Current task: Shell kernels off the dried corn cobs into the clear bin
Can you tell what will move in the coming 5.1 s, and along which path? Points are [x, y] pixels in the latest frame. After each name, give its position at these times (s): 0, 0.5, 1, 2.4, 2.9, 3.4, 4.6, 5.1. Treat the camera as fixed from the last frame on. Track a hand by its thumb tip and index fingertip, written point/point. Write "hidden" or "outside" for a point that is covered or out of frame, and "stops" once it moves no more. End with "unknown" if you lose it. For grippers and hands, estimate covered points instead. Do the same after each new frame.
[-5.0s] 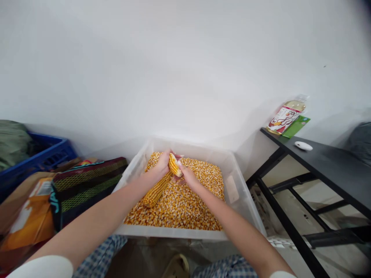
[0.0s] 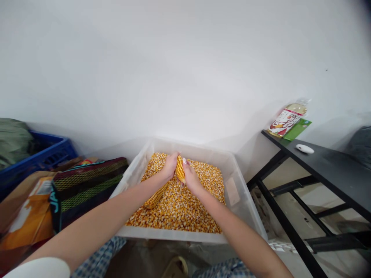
left hand: [180, 153]/[186, 156] [181, 156]/[187, 160] [183, 156]/[187, 159] [186, 154]/[184, 162] [186, 153]/[183, 162] [184, 154]/[183, 160] [174, 149]/[176, 153] [176, 153]/[176, 156]

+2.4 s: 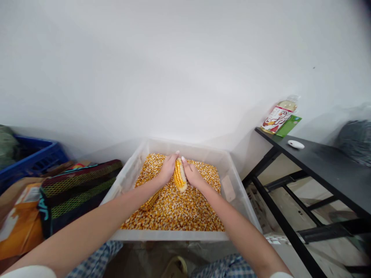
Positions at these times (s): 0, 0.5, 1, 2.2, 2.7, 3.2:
dried yellow corn cob: [180, 175] [177, 175] [176, 174] [170, 164] [170, 168] [175, 170]
left hand: [180, 154]/[178, 163] [180, 153]/[178, 162] [178, 154]/[178, 160] [169, 150]/[170, 154] [171, 153]/[171, 157] [174, 156]/[174, 159]

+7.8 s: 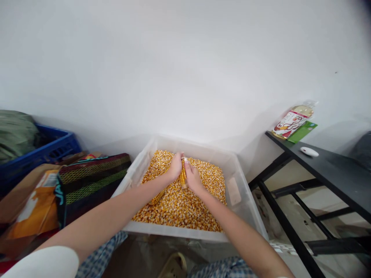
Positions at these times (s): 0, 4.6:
dried yellow corn cob: [183, 172] [178, 163]

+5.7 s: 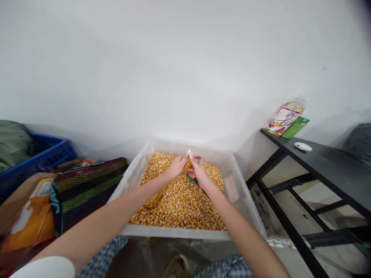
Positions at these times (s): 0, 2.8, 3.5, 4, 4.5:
dried yellow corn cob: [187, 164] [197, 186] [204, 182] [198, 169] [198, 168]
right hand: [191, 156]/[194, 158] [208, 180]/[207, 178] [209, 171]/[206, 179] [209, 161]/[205, 167] [204, 159]/[201, 166]

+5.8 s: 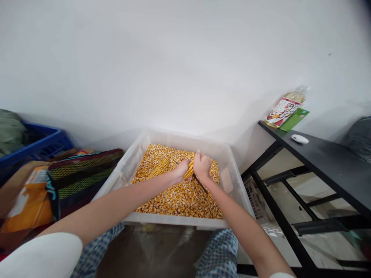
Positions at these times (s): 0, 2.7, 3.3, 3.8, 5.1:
dried yellow corn cob: [190, 168] [196, 155] [193, 155] [193, 159] [192, 160]
right hand: [199, 152]/[195, 160] [212, 144]/[205, 146] [210, 138]/[198, 142] [210, 144]/[199, 148] [202, 140]/[194, 148]

